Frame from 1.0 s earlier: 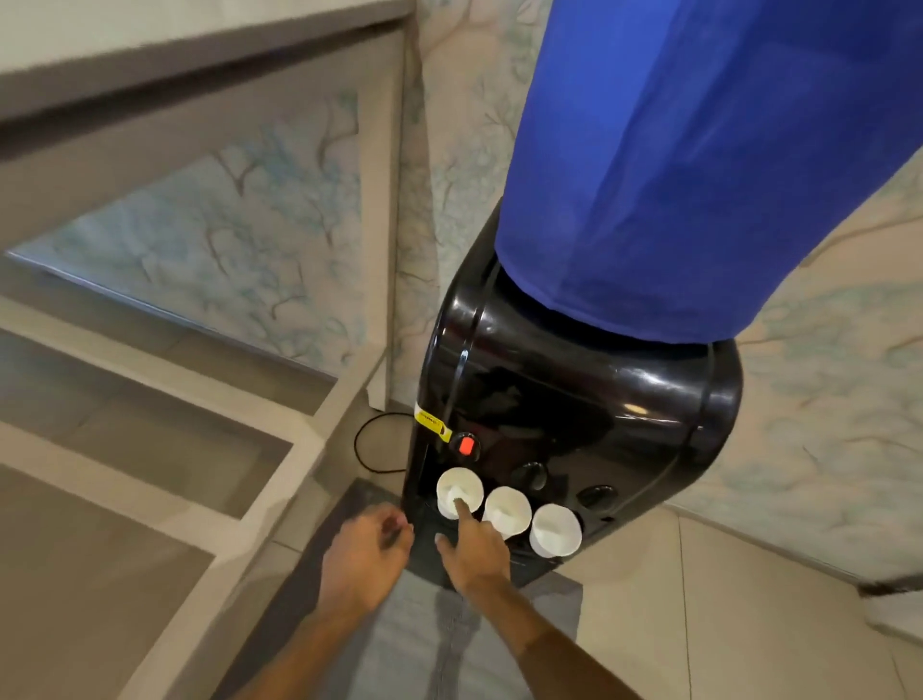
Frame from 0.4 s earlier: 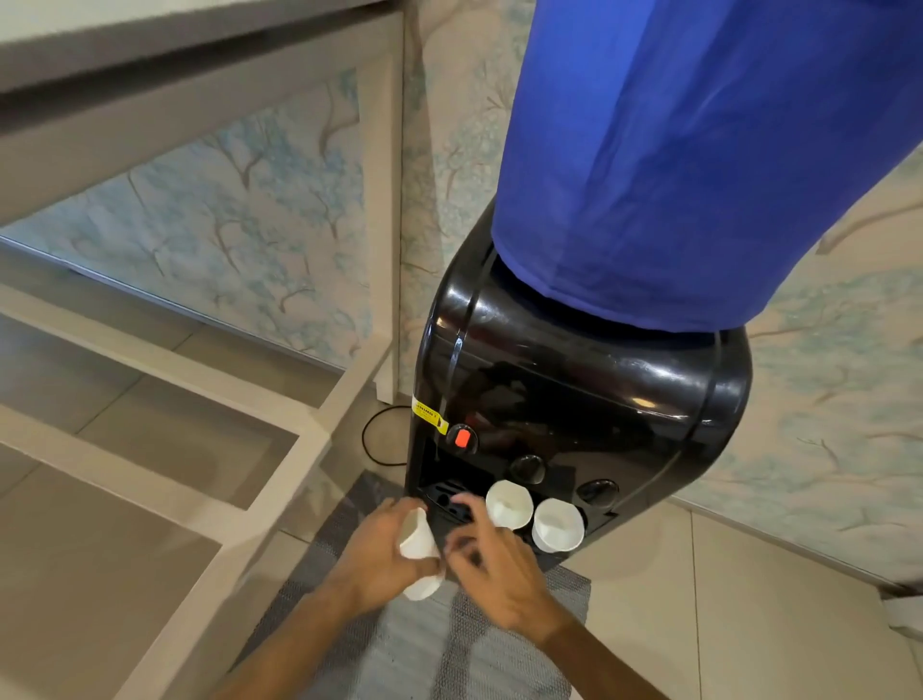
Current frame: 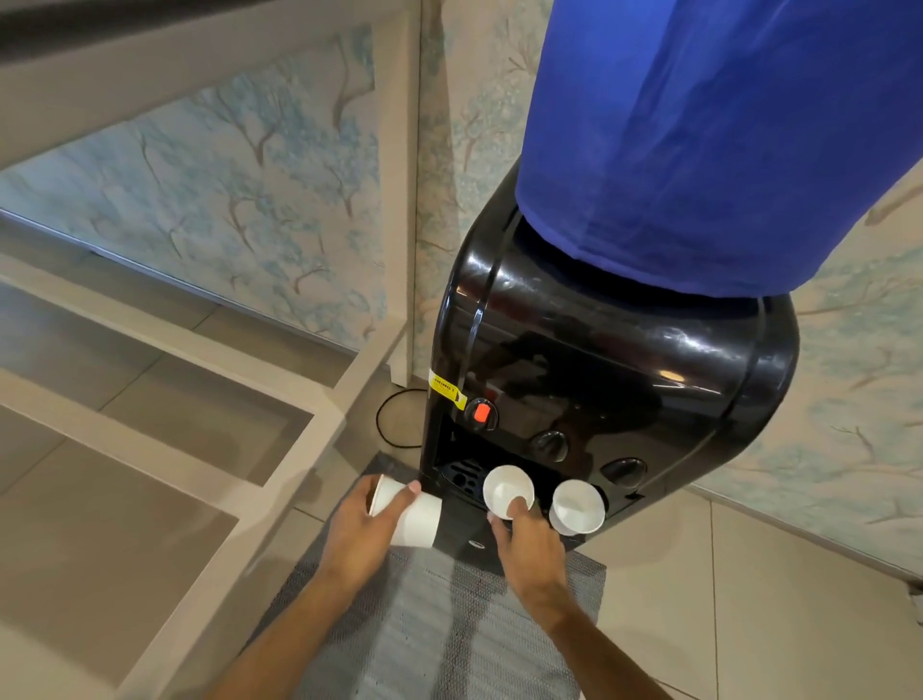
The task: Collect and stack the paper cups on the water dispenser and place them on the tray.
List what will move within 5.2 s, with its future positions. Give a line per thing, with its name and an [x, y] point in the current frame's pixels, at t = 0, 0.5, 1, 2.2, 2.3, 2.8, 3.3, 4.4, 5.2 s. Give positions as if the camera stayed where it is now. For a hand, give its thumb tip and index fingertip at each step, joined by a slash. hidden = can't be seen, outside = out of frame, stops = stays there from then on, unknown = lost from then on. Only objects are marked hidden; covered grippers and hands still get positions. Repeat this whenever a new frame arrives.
white paper cup: [407, 514] [418, 482] [429, 503] [391, 468] [382, 464] [183, 298] hidden hidden hidden
white paper cup: [508, 492] [469, 500] [447, 520] [436, 493] [415, 490] [207, 304] hidden hidden hidden
white paper cup: [577, 508] [577, 508] [577, 508] [494, 523] [475, 513] [242, 283] hidden outside outside
left hand: [413, 482]/[400, 480] [425, 452]/[412, 442] [448, 476]/[456, 487] [428, 437]/[419, 439] [416, 435]/[418, 434] [180, 201]/[300, 264] unknown
right hand: [491, 512]/[512, 503] [458, 540]/[471, 463] [418, 551]/[425, 481] [463, 566]/[493, 477] [442, 566]/[467, 459] [145, 285]/[413, 142] unknown

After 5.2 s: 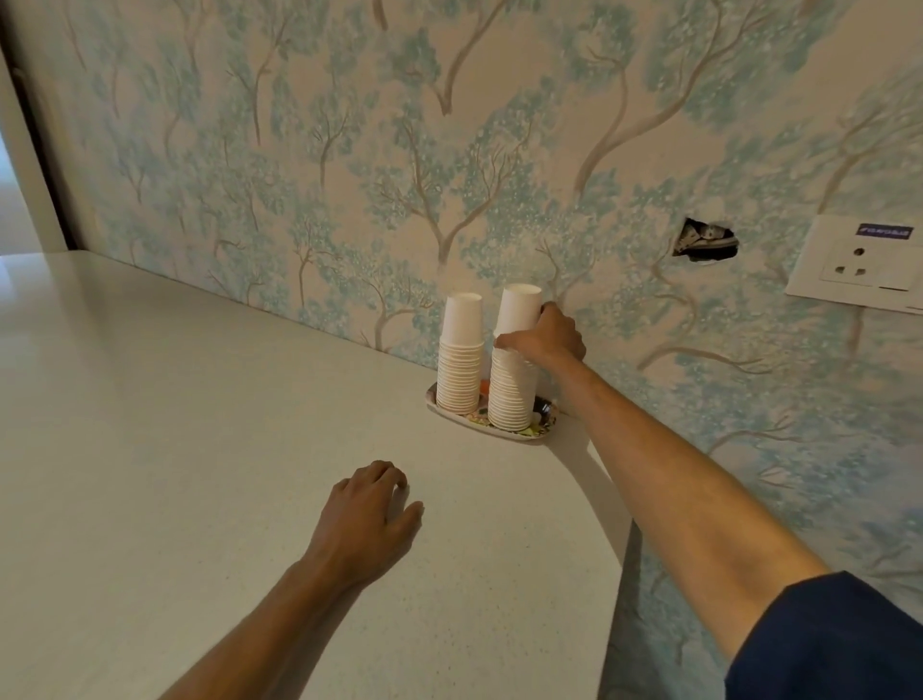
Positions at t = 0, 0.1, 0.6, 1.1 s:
left hand: [420, 500]/[410, 484] [420, 500]/[409, 484] [401, 528]/[390, 497] outside
right hand: [493, 340]/[538, 316] [492, 351]/[539, 331] [501, 386]/[534, 370] outside

